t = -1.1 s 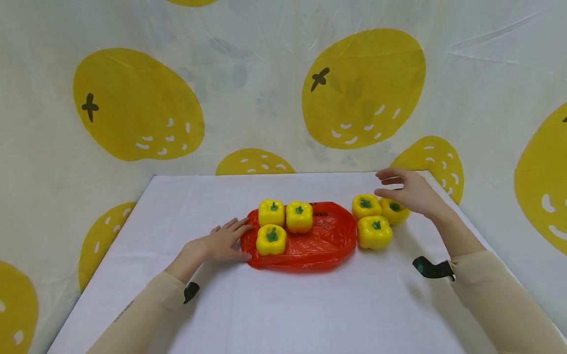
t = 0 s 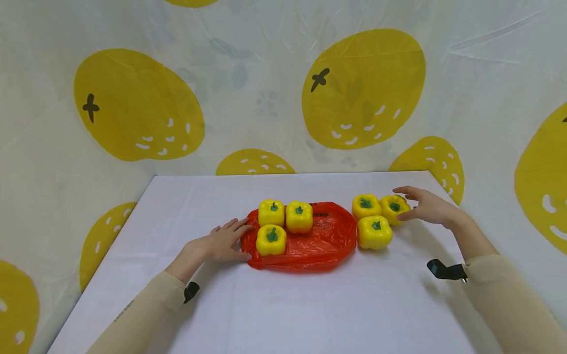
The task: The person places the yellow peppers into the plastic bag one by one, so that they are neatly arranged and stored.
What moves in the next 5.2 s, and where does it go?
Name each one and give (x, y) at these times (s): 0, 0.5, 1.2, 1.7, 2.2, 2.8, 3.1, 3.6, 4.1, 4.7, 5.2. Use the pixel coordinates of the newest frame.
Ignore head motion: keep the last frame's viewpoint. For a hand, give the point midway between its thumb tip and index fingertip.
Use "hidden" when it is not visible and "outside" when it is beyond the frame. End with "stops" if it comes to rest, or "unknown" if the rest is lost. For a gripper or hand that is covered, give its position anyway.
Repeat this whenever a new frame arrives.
yellow bell pepper: (394, 209) (394, 209) (395, 210) (396, 209) (398, 209) (403, 200) (401, 196) (387, 191) (367, 197) (347, 209) (331, 220)
right hand: (401, 205) (400, 208) (400, 208) (402, 208) (404, 208) (410, 199) (408, 193) (394, 190) (374, 194) (354, 207) (340, 218)

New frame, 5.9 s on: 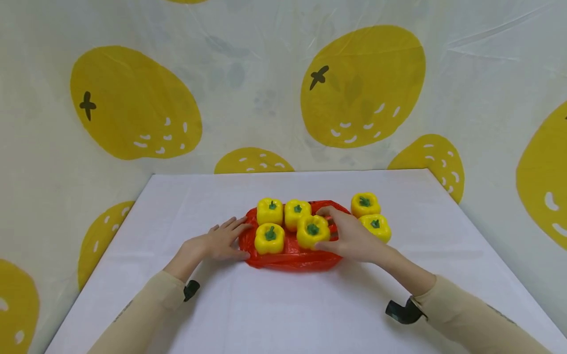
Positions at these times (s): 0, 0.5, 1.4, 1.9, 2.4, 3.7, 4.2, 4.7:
yellow bell pepper: (313, 232) (306, 237) (299, 238) stops
right hand: (321, 232) (314, 236) (307, 237) (311, 235) (328, 228) (383, 220) (383, 226) (384, 229)

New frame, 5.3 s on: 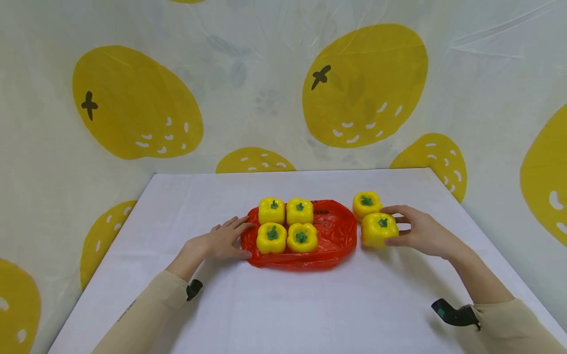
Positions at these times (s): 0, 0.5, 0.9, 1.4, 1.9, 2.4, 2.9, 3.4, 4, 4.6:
yellow bell pepper: (379, 230) (376, 220) (366, 212) (348, 210) (335, 211) (330, 215) stops
right hand: (389, 228) (386, 218) (377, 210) (356, 207) (343, 208) (338, 212) (337, 212) (351, 206) (376, 194) (376, 201)

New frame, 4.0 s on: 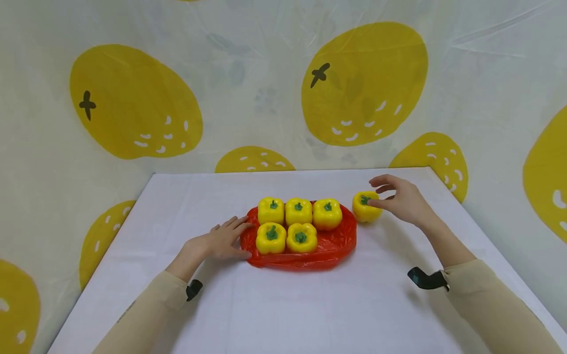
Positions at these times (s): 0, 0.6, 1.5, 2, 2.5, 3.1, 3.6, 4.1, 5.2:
yellow bell pepper: (366, 206) (366, 206) (367, 206) (368, 203) (364, 202) (356, 212) (346, 221) (343, 227) hidden
right hand: (375, 194) (375, 200) (373, 204) (376, 200) (373, 200) (363, 210) (353, 220) (350, 226) unknown

